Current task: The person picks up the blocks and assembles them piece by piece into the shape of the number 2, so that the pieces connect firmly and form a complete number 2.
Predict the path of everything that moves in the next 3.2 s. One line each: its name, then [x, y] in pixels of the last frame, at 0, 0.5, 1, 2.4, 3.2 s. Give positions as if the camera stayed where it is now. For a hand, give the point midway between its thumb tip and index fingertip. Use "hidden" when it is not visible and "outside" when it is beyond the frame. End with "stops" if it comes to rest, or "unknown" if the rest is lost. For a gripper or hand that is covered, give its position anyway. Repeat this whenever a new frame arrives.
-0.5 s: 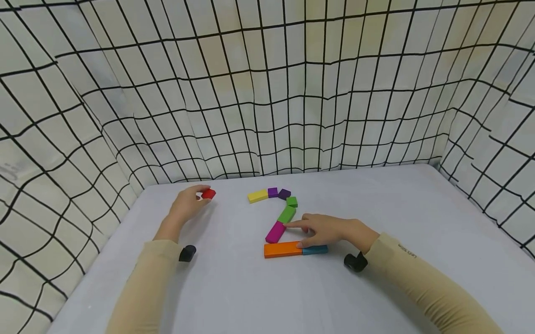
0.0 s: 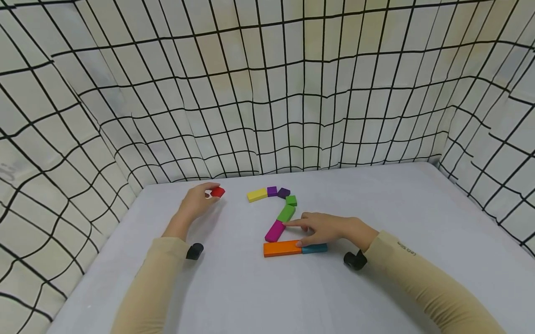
small red block: [218, 192] [223, 191] [229, 194] [240, 199] hidden
left hand: [209, 192] [215, 191] [219, 192] [229, 199] unknown

